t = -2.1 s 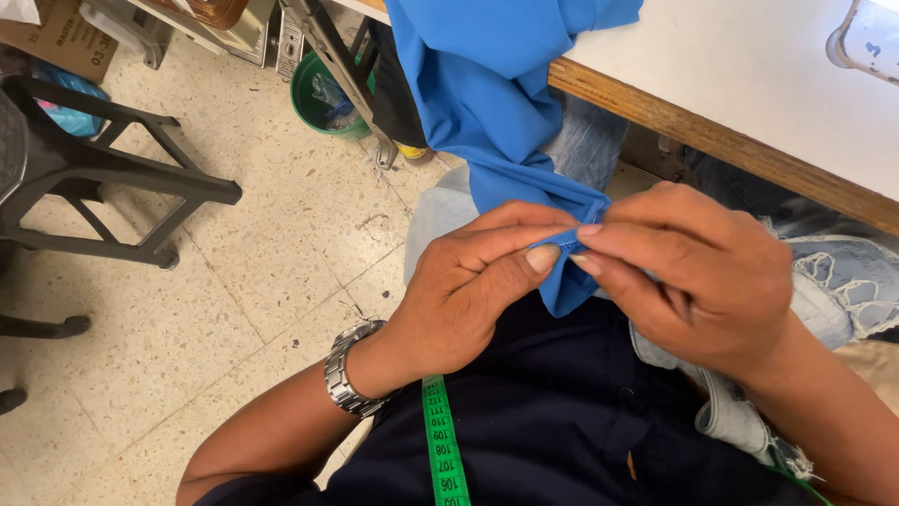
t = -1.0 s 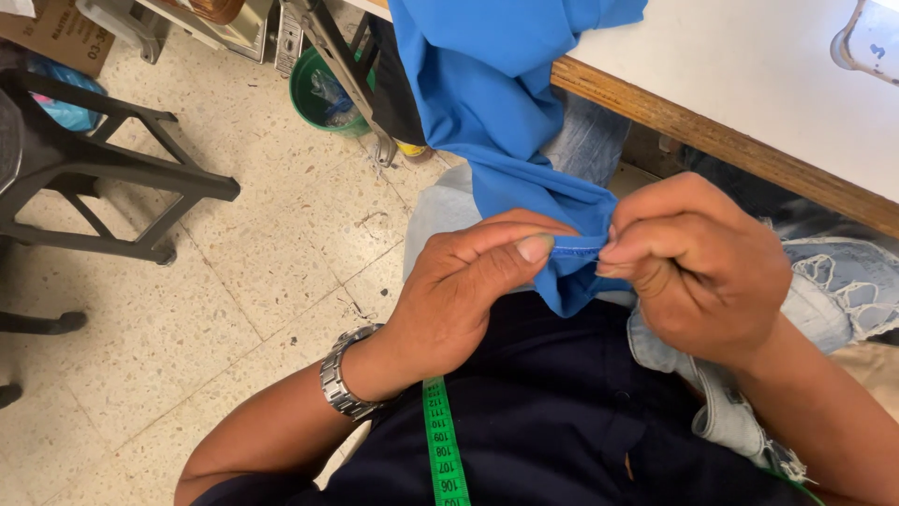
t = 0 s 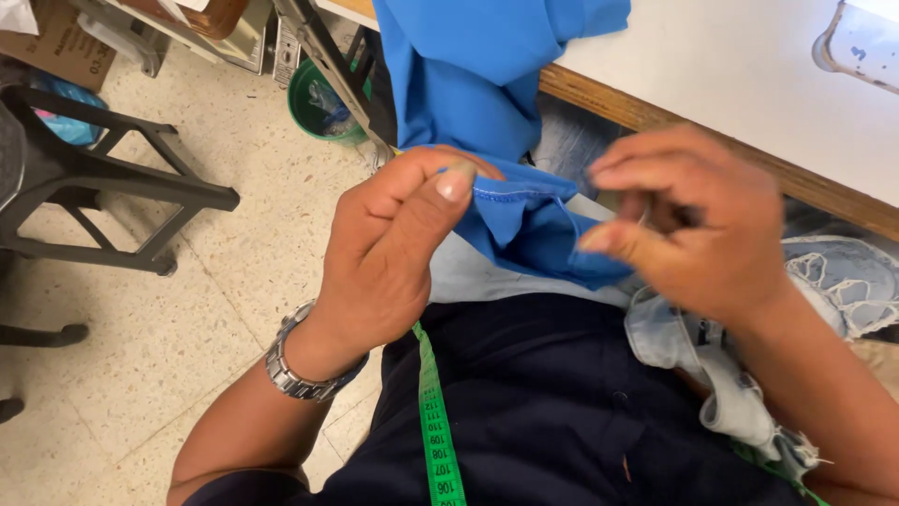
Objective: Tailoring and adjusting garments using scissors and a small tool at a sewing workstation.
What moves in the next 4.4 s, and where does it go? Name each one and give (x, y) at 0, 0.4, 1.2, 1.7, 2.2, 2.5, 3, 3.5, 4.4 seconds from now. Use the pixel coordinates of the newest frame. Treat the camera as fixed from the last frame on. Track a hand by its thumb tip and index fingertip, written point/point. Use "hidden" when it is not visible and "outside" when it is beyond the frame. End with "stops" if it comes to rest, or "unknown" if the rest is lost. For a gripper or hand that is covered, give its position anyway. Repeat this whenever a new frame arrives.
blue garment: (480, 126) (471, 127) stops
small red-handled blade tool: (655, 212) (618, 204) (625, 254) (613, 269) (625, 266) (635, 295) (644, 283) (694, 219) (644, 243)
left hand: (460, 173)/(501, 187) (466, 224)/(491, 209) (492, 241)/(532, 260) (511, 263)/(528, 294) (516, 273)/(533, 301) (516, 273)/(531, 299) (516, 268)/(534, 297) (480, 241)/(504, 240) (486, 260)/(526, 253)
right hand: (583, 233)/(595, 186) (545, 239)/(541, 224) (538, 245)/(551, 252) (535, 265)/(533, 241) (554, 257)/(545, 248) (561, 259)/(558, 248) (575, 262)/(576, 265) (638, 185)/(642, 167) (586, 227)/(560, 218)

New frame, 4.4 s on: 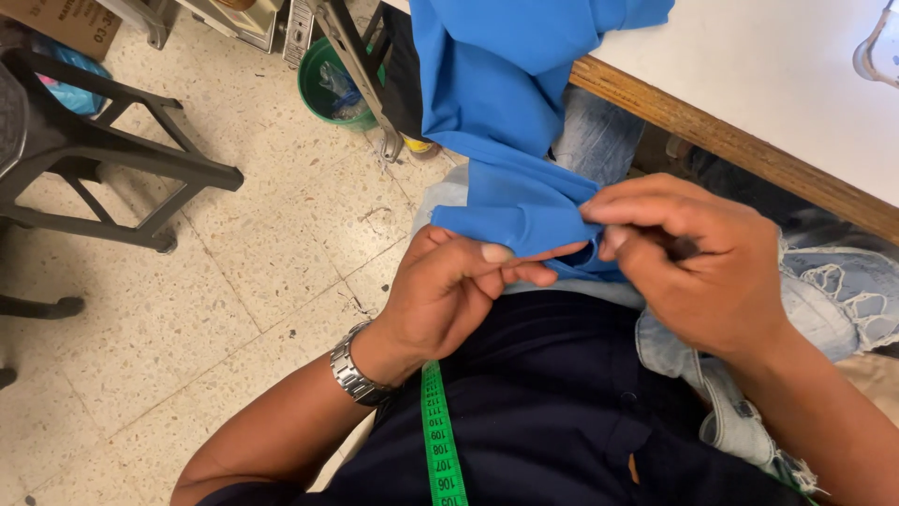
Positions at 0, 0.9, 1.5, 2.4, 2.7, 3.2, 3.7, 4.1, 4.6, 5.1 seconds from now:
blue garment: (500, 124) (505, 122) (529, 131) (532, 128) (533, 119) (532, 121) (534, 124) (536, 126) (532, 126) (527, 123)
small red-handled blade tool: (674, 246) (658, 241) (723, 218) (715, 220) (744, 216) (754, 225) (756, 228) (740, 221) (732, 218) (684, 227)
left hand: (510, 254)/(551, 250) (531, 242)/(521, 231) (514, 230)/(515, 246) (608, 239)/(596, 226) (570, 228)/(556, 225) (607, 274)/(605, 285) (589, 256)/(590, 249) (624, 262)/(637, 225) (625, 241)/(629, 245) (590, 237)/(599, 225)
right hand: (614, 226)/(588, 216) (594, 226)/(587, 216) (637, 220)/(636, 217) (657, 224)/(634, 228) (682, 231)/(662, 215) (671, 252)/(667, 239) (675, 257)/(669, 241) (668, 251)/(669, 233) (665, 211)/(680, 194) (623, 214)/(614, 223)

